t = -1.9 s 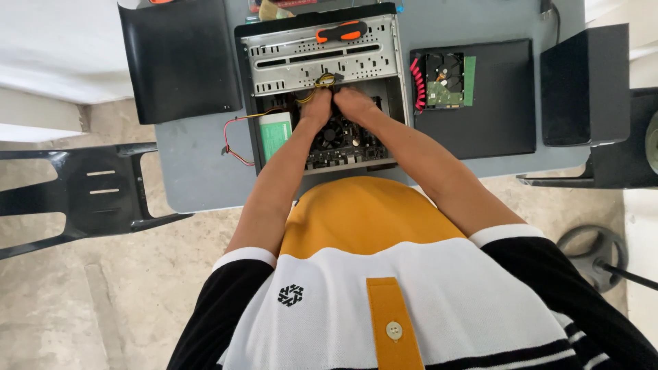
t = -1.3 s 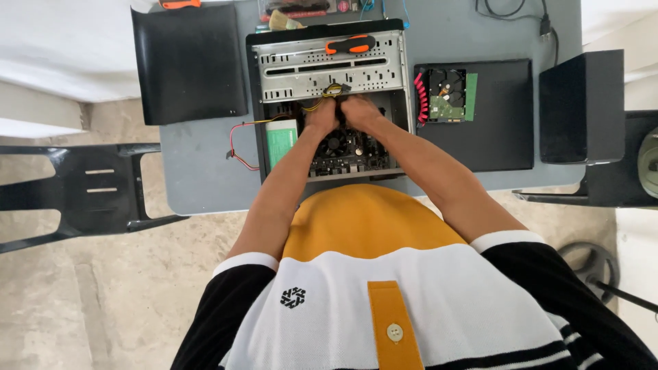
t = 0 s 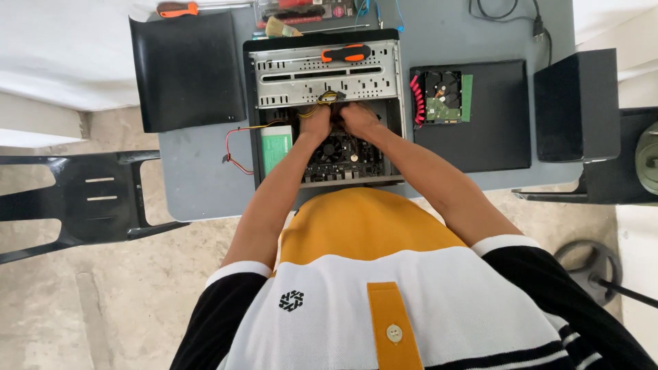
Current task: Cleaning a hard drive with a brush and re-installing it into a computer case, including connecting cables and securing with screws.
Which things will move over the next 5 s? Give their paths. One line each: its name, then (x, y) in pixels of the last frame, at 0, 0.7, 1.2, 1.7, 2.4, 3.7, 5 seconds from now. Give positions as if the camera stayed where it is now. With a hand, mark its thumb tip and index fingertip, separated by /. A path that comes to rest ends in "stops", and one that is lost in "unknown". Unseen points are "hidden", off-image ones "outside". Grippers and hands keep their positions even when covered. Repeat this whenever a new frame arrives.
multicolored power cable bundle with black connectors: (335, 107) (337, 108) (341, 110) (351, 106) (349, 112) (344, 125) (269, 118)
left hand: (330, 121)/(326, 116) (334, 128)/(332, 117) (337, 129)/(335, 120) (353, 112)/(353, 111) (340, 115)/(341, 110) (348, 142)/(341, 131) (251, 123)/(260, 122)
right hand: (339, 124)/(346, 122) (345, 128)/(348, 129) (348, 126)/(352, 130) (354, 123)/(355, 125) (355, 125)/(356, 120) (357, 133)/(350, 139) (361, 125)/(356, 131)

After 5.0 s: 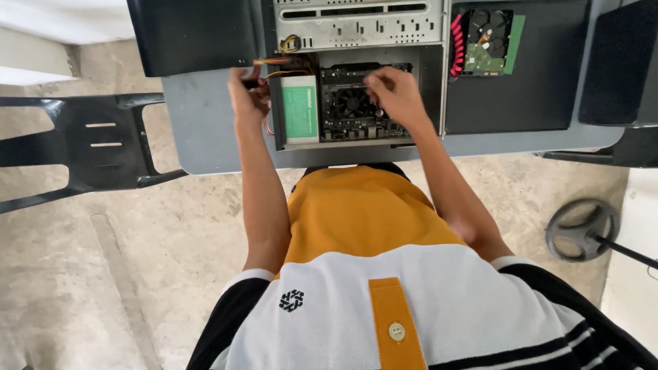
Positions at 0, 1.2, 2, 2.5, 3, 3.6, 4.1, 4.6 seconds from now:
multicolored power cable bundle with black connectors: (267, 65) (277, 76) (247, 65) (258, 101) stops
left hand: (247, 70)/(257, 69) (258, 110)/(260, 106) (246, 101)/(242, 92) (255, 168)/(260, 170) (287, 183)/(288, 178) (323, 164)/(329, 162) (327, 162)/(330, 157) (330, 166)/(321, 160)
right hand: (369, 78)/(363, 84) (253, 106)/(258, 104) (236, 103)/(211, 82) unknown

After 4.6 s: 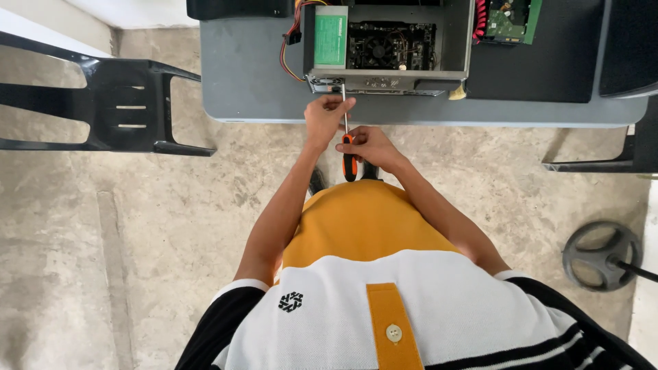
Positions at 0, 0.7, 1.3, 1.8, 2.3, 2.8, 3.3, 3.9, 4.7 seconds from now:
orange and black screwdriver: (347, 139) (350, 141) (347, 135) (344, 138) (339, 149) (345, 147) (340, 133) (336, 140) (363, 148)
left hand: (354, 100)/(344, 100) (355, 92)/(345, 93) (357, 25)/(351, 1) (345, 22)/(348, 3) (321, 93)/(317, 99) (316, 100)/(315, 104) (270, 60)/(269, 60) (275, 36)/(274, 18) (371, 162)/(361, 159)
right hand: (338, 147)/(345, 138) (338, 131)/(341, 128) (341, 115)/(337, 120) (337, 120)/(337, 124) (326, 137)/(327, 134) (331, 137)/(331, 138) (328, 123)/(331, 129) (330, 130)/(330, 135) (357, 136)/(353, 132)

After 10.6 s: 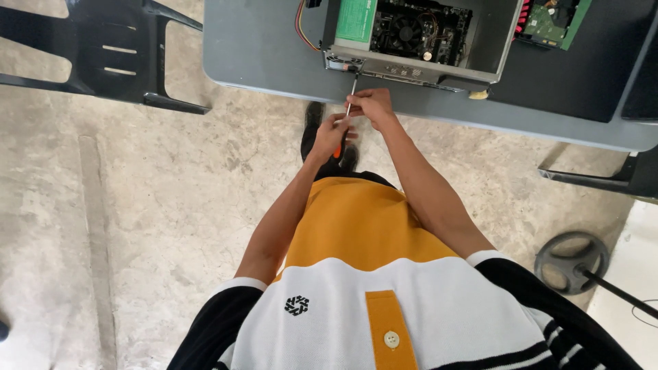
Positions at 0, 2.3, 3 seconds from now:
orange and black screwdriver: (345, 118) (255, 112) (355, 113)
left hand: (350, 118)/(351, 116) (256, 109)/(265, 116) (357, 108)/(351, 126)
right hand: (342, 94)/(348, 97) outside (351, 85)/(348, 89)

